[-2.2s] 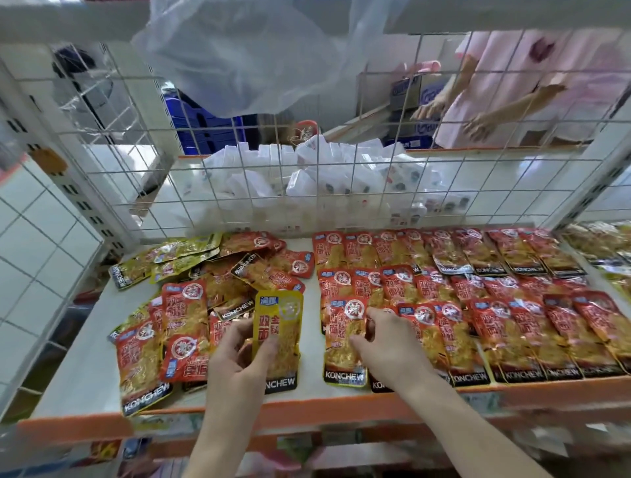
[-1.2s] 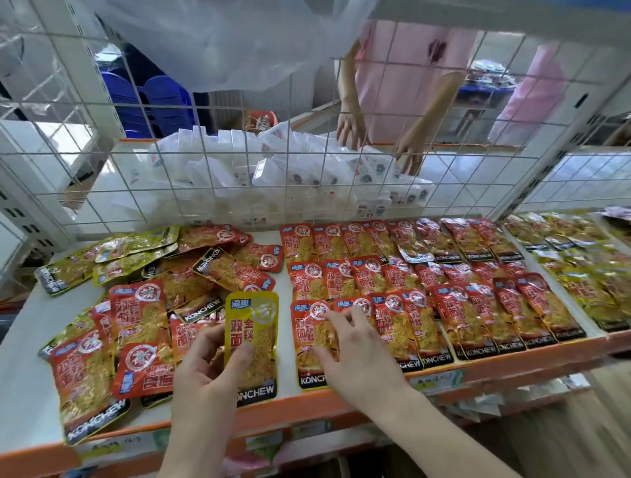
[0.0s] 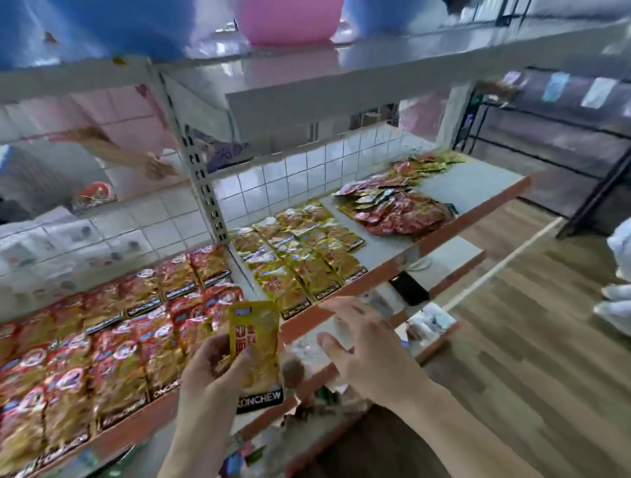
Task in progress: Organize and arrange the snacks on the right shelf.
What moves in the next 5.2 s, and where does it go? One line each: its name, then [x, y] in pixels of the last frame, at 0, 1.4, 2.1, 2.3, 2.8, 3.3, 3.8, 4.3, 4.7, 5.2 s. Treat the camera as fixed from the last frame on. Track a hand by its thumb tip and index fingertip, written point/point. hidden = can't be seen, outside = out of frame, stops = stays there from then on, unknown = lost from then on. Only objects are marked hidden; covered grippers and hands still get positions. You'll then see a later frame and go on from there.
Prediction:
yellow KONCHEW snack packet: [256, 355] [347, 238] [340, 249] [343, 255] stops
left hand: [257, 352]/[247, 338] [358, 230]/[350, 231] [360, 249]/[352, 245] [359, 251]/[352, 248] [371, 250]/[355, 248] [372, 250]/[354, 251] [398, 233]/[380, 226] [427, 208]/[411, 203] [433, 199]/[407, 193] [437, 196]/[403, 195]
right hand: [317, 332]/[314, 303] [385, 228]/[376, 213] [390, 225]/[378, 213] [390, 226]/[378, 214] [391, 226]/[378, 215] [400, 227]/[389, 215] [420, 210]/[412, 199] [452, 188]/[445, 179] [455, 180]/[448, 173] [434, 180]/[424, 169]

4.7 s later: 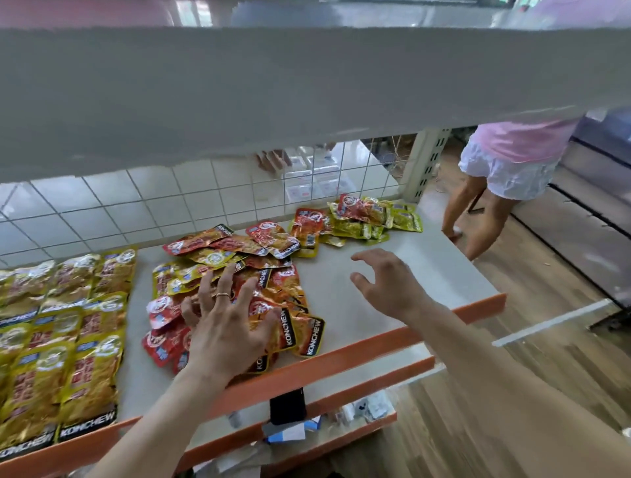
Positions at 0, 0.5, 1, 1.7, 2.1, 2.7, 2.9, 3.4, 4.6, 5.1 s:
yellow KONCHEW snack packet: [335, 239] [340, 238] [348, 262] [368, 271] [409, 280] [387, 264] [319, 285] [136, 348] [157, 266] [159, 270]
red KONCHEW snack packet: [309, 231] [309, 231] [309, 231] [309, 231] [312, 222] [320, 265] [221, 329] outside [24, 347] [28, 344]
left hand: [278, 310]/[258, 279] [287, 307]/[260, 278] [299, 309]/[275, 281] [316, 275]/[309, 256] [330, 238]/[304, 225] [320, 267]/[325, 260] [228, 325]/[227, 311] outside [18, 345]/[26, 339] [24, 342]/[30, 335]
right hand: [351, 275]/[352, 257] [343, 255]/[341, 231] [352, 277]/[359, 258] [383, 265]/[374, 265] [417, 279]/[414, 277] [393, 267]/[390, 262] [326, 282]/[322, 271] [146, 347]/[135, 337] [169, 262]/[148, 267] [166, 261]/[157, 269]

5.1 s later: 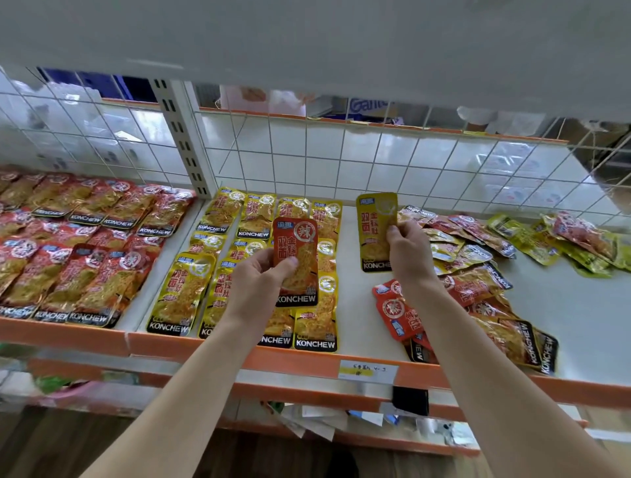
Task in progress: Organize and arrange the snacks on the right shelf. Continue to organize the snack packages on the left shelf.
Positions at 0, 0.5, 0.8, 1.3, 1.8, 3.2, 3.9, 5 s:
yellow KONCHEW snack packet: [378, 232] [361, 232] [354, 234] [356, 231] stops
red KONCHEW snack packet: [296, 261] [282, 248] [280, 248] [277, 249] [275, 252] outside outside outside
left hand: [296, 259]/[301, 255] [284, 247]/[289, 242] [283, 247]/[288, 241] [280, 248]/[285, 242] [277, 250]/[283, 245] outside [21, 272]/[12, 259] [13, 298]/[52, 265]
right hand: [391, 225]/[378, 230] [368, 225]/[372, 231] [357, 233]/[370, 235] [346, 249]/[347, 235] [346, 245]/[348, 228] outside/[10, 282] [23, 291]/[44, 250] [29, 297]/[50, 255]

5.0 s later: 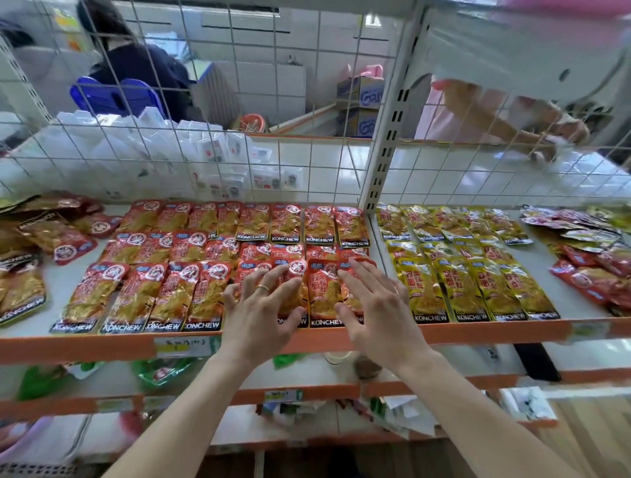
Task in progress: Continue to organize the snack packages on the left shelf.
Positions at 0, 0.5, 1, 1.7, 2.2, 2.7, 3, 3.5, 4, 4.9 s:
red KONCHEW snack packet: [22, 294] [22, 294] [22, 294] [22, 294] [22, 294] [22, 294] [8, 288] [21, 297] [22, 289] [79, 319]
red KONCHEW snack packet: hidden hidden hidden hidden hidden hidden hidden [52, 320] [23, 310] [22, 301]
left hand: [303, 309]/[299, 281] [284, 295]/[265, 261] [130, 332]/[86, 291] outside outside outside outside outside outside outside
right hand: [335, 304]/[337, 266] [321, 287]/[322, 249] [182, 307]/[171, 255] outside outside outside outside/[16, 263] outside/[9, 271] outside [8, 313]/[36, 290]

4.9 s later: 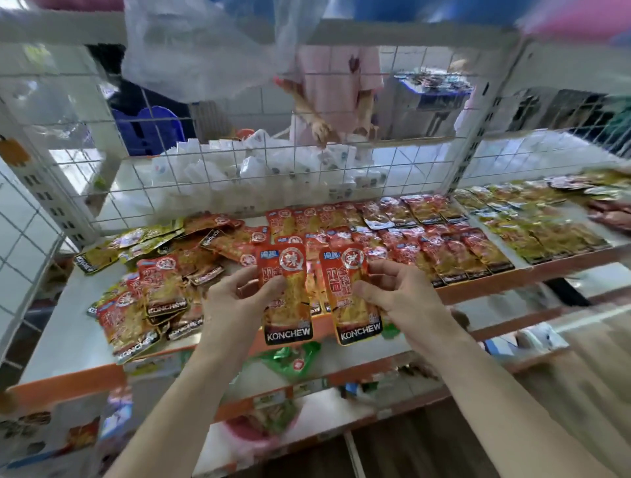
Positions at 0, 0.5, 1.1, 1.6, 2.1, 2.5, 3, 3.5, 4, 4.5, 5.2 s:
red KONCHEW snack packet: [285, 294] [411, 306] [418, 265] [402, 227] [409, 214] [392, 205] [379, 207] [375, 214] [386, 211] stops
red KONCHEW snack packet: [350, 294] [474, 309] [468, 271] [457, 231] [457, 208] [435, 196] [413, 203] [404, 207] stops
left hand: [287, 279]/[278, 269] [428, 295]/[409, 281] [423, 254]/[413, 245] [406, 220]/[400, 210] [413, 209]/[405, 200] [396, 200]/[380, 191] [380, 202]/[369, 194] [375, 206]/[353, 204] [382, 210]/[363, 197] [389, 215]/[378, 197] [396, 211]/[383, 192]
right hand: [349, 285]/[352, 268] [485, 303]/[482, 286] [477, 264]/[476, 252] [462, 223]/[465, 218] [462, 203]/[463, 201] [436, 189]/[433, 184] [412, 197]/[411, 193] [402, 204]/[404, 189] [400, 210]/[395, 194] [399, 212]/[392, 192] [407, 207]/[400, 186]

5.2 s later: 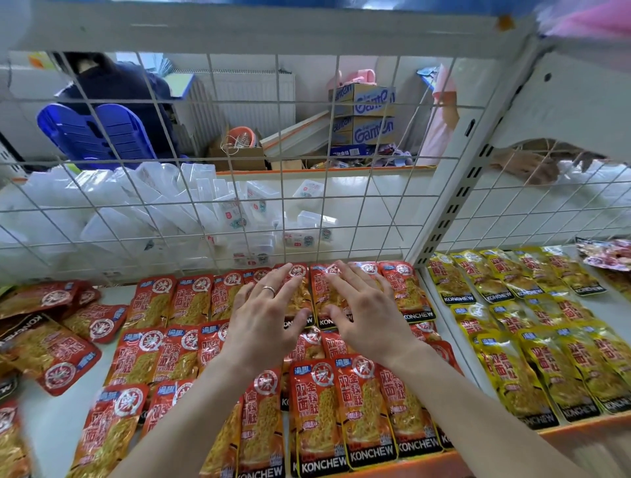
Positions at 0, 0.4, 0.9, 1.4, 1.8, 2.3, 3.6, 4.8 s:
left hand: [309, 307]/[300, 269] [318, 336]/[311, 289] [411, 406]/[396, 338] outside outside outside outside outside
right hand: [326, 303]/[323, 266] [343, 327]/[346, 281] [446, 397]/[445, 330] outside outside outside outside outside

